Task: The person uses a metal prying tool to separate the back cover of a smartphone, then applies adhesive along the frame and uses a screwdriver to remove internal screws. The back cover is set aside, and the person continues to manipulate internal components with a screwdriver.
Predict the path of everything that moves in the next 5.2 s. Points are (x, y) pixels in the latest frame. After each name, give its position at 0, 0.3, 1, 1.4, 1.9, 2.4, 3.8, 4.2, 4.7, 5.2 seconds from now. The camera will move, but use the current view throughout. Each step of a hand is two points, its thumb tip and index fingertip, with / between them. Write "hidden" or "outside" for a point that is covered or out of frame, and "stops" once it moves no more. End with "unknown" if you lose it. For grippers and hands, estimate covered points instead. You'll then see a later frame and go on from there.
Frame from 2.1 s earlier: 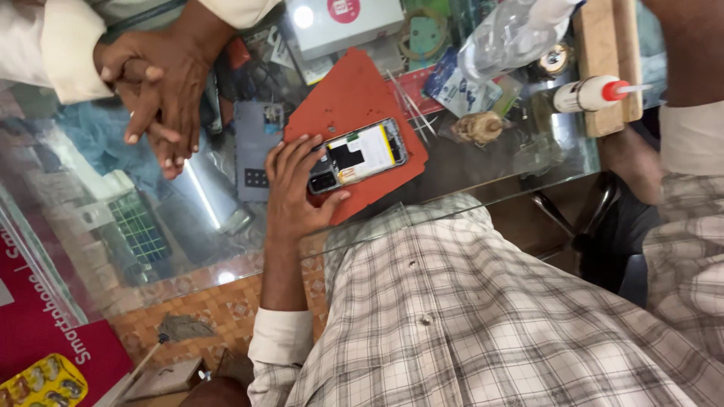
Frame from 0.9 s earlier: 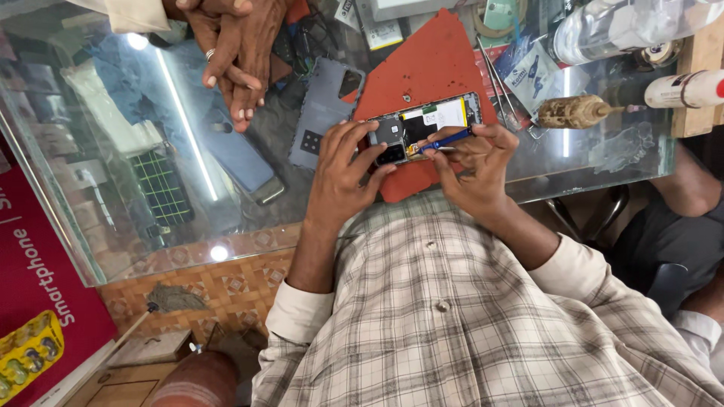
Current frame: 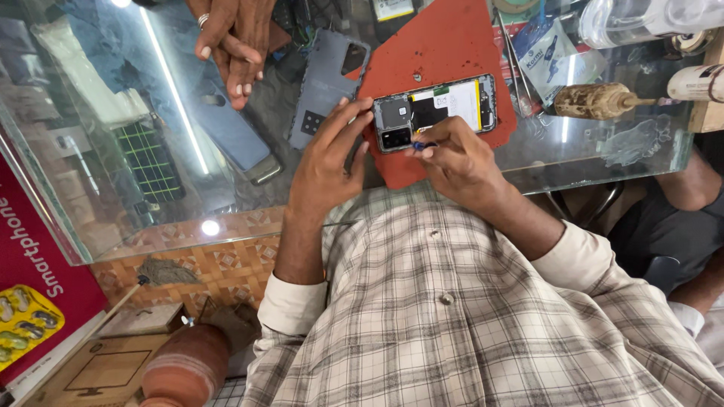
blue precision screwdriver: (421, 146) (419, 146) (424, 155) (422, 140) (429, 139) (478, 89) (456, 119) (472, 117) (476, 117) (449, 128)
gray phone back cover: (328, 88) (328, 88) (328, 88) (328, 88) (328, 88) (328, 88) (328, 88) (328, 88) (328, 88) (327, 104)
black camera lens cover: (395, 138) (395, 138) (395, 138) (400, 138) (402, 136) (403, 135) (312, 163) stops
left hand: (365, 146)/(371, 117) (374, 147)/(377, 122) (379, 145)/(379, 124) (399, 152)/(392, 132) (399, 148)/(391, 131) (409, 147)/(392, 134) (404, 158)/(406, 146) (410, 157)/(404, 147) (376, 140)/(368, 134) (346, 142)/(321, 113)
right hand: (416, 153)/(425, 150) (413, 158)/(422, 148) (421, 152)/(423, 141) (419, 150)/(425, 134) (433, 138)/(444, 126) (462, 103)/(519, 63) (451, 128)/(489, 95) (465, 125)/(511, 92) (469, 125)/(514, 90) (446, 134)/(479, 114)

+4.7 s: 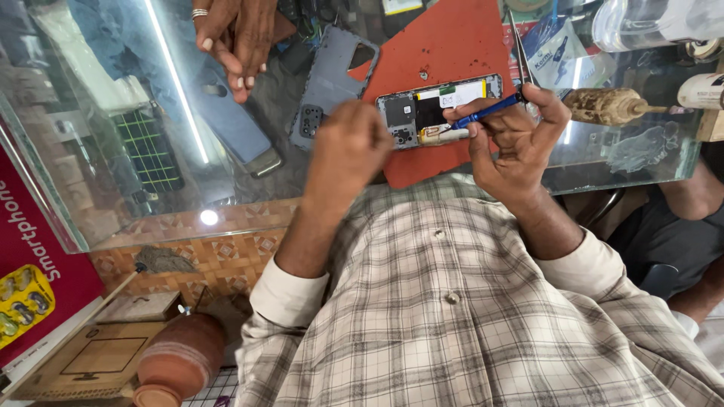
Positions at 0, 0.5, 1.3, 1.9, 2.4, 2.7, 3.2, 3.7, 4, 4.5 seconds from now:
blue precision screwdriver: (484, 112) (456, 121) (432, 110) (428, 108) (422, 110) (421, 109) (407, 154) (407, 154) (409, 193) (446, 82)
gray phone back cover: (335, 81) (334, 93) (321, 120) stops
left hand: (381, 132)/(374, 126) (350, 132)/(327, 102) (407, 151)/(390, 119) (408, 150)/(391, 119) (408, 149)/(390, 117) (406, 148)/(390, 116) (408, 132)/(407, 117) (411, 117)/(410, 108) (410, 113)/(405, 102) (343, 141)/(336, 130)
right hand: (476, 120)/(525, 85) (453, 128)/(488, 108) (421, 118)/(432, 101) (417, 124)/(426, 104) (423, 121)/(422, 97) (420, 123)/(417, 98) (432, 140)/(417, 118) (421, 186)/(406, 171) (434, 182)/(420, 172) (434, 95)/(469, 74)

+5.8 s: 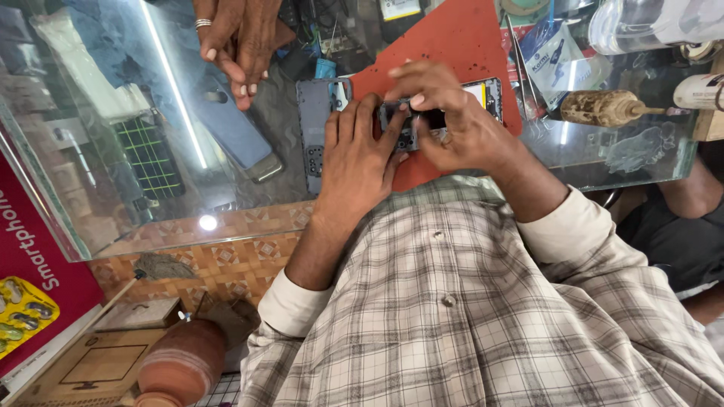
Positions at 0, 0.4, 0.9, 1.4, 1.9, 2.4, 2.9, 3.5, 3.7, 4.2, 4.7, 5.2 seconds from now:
blue precision screwdriver: hidden (423, 93) (417, 97) (412, 100) (431, 65) (475, 68) (464, 78) (414, 96) (411, 98) (397, 110) (398, 104) (412, 120)
gray phone back cover: (317, 130) (317, 130) (317, 130) (317, 130) (317, 130) (317, 130) (317, 130) (317, 130) (317, 130) (328, 131) (325, 129) (301, 124)
left hand: (405, 154)/(401, 108) (405, 155)/(401, 108) (406, 155)/(398, 115) (406, 166)/(397, 120) (406, 132)/(393, 97) (413, 100)/(411, 91) (394, 107)/(386, 94) (338, 141)/(328, 128) (336, 140)/(327, 127) (357, 153)/(333, 137) (330, 144)/(322, 131) (385, 147)/(359, 117)
right hand: (415, 112)/(420, 98) (407, 107)/(417, 82) (421, 115)/(409, 103) (405, 110)/(402, 86) (431, 79)/(441, 38) (459, 84)/(499, 39) (449, 95)/(495, 46) (409, 107)/(430, 93) (405, 108)/(427, 96) (392, 111)/(404, 100) (391, 111)/(398, 95) (398, 120)/(388, 107)

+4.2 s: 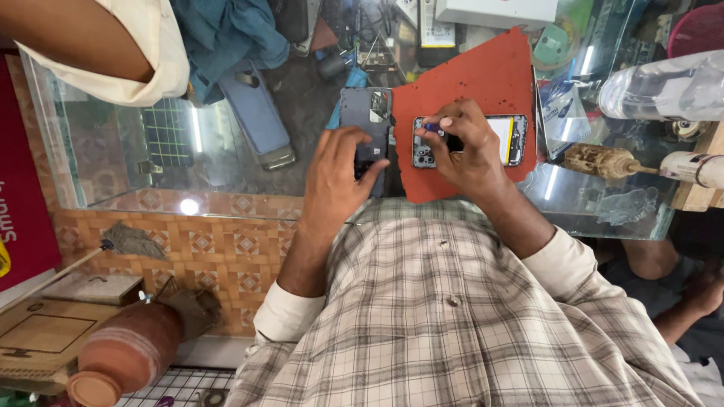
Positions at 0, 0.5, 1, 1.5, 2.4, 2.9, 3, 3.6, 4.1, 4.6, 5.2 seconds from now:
blue precision screwdriver: (433, 127) (435, 122) (444, 138) (388, 176) (450, 116) (443, 125) (436, 125) (438, 121) (441, 114) (487, 118) (510, 119)
gray phone back cover: (363, 131) (360, 129) (340, 119) (338, 132) stops
left hand: (380, 159)/(364, 138) (357, 145)/(354, 131) (406, 159)/(389, 127) (401, 182)/(379, 174) (428, 168)/(410, 127) (428, 168)/(409, 128) (427, 168)/(409, 127) (426, 167)/(410, 127) (426, 159)/(412, 122) (421, 137)/(421, 127) (418, 141)/(417, 131)
right hand: (423, 128)/(444, 118) (422, 127)/(438, 113) (426, 137)/(428, 121) (437, 166)/(423, 148) (444, 125)/(476, 107) (436, 133)/(455, 119) (431, 133)/(453, 121) (426, 135)/(446, 116) (438, 120)/(462, 96) (470, 130)/(516, 100) (491, 129)/(546, 98)

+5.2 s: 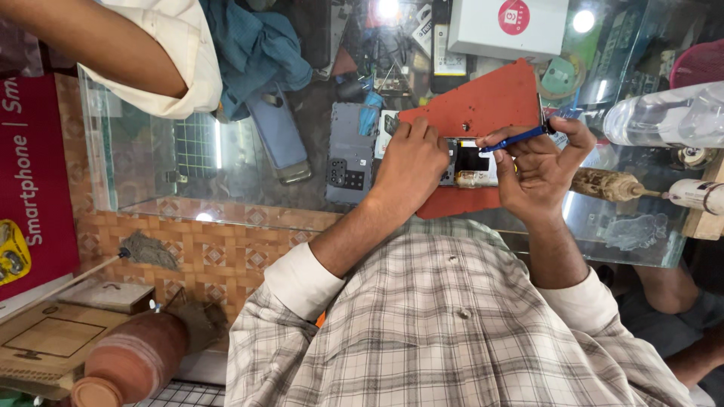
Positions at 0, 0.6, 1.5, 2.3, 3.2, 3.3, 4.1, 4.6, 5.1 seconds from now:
blue precision screwdriver: (515, 139) (512, 140) (459, 150) hidden (442, 162) (446, 153) (498, 127) (470, 113) (449, 131)
gray phone back cover: (353, 153) (353, 153) (353, 124) (356, 129) (364, 134) stops
left hand: (427, 159)/(427, 150) (424, 153)/(421, 140) (360, 149)/(356, 135) (349, 157)/(354, 136) (407, 171)/(414, 155) (419, 170)/(422, 157) (428, 164)/(430, 157) (413, 164)/(412, 156) (357, 155)/(351, 143)
right hand: (498, 148)/(549, 120) (494, 152)/(544, 121) (448, 162)/(473, 147) (440, 165)/(446, 157) (441, 166)/(451, 149) (442, 164)/(455, 144) (482, 140)/(526, 108) (458, 130)/(501, 97) (441, 141)/(462, 125)

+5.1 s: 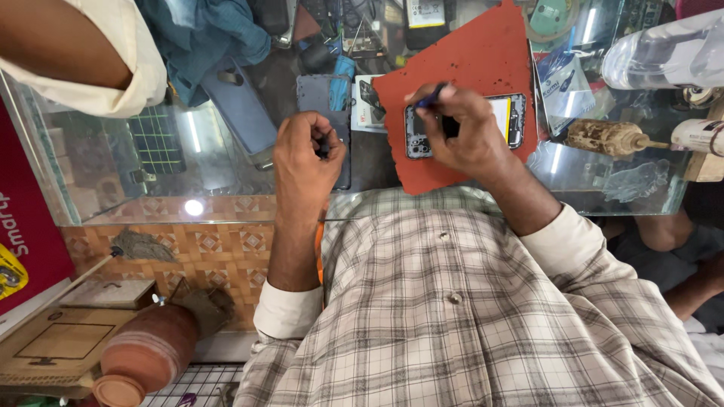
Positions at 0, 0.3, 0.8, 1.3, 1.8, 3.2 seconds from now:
blue precision screwdriver: (429, 99) (417, 106) (414, 104) (416, 108) (428, 99) (461, 119)
left hand: (332, 135)/(323, 124) (328, 139)/(324, 121) (416, 160)/(404, 122) (417, 159)/(405, 125) (418, 158)/(406, 125) (402, 106)/(396, 95)
right hand: (422, 110)/(442, 92) (416, 108)/(426, 101) (413, 114)/(426, 96) (421, 113)/(428, 98) (424, 105)/(441, 76) (450, 132)/(490, 103)

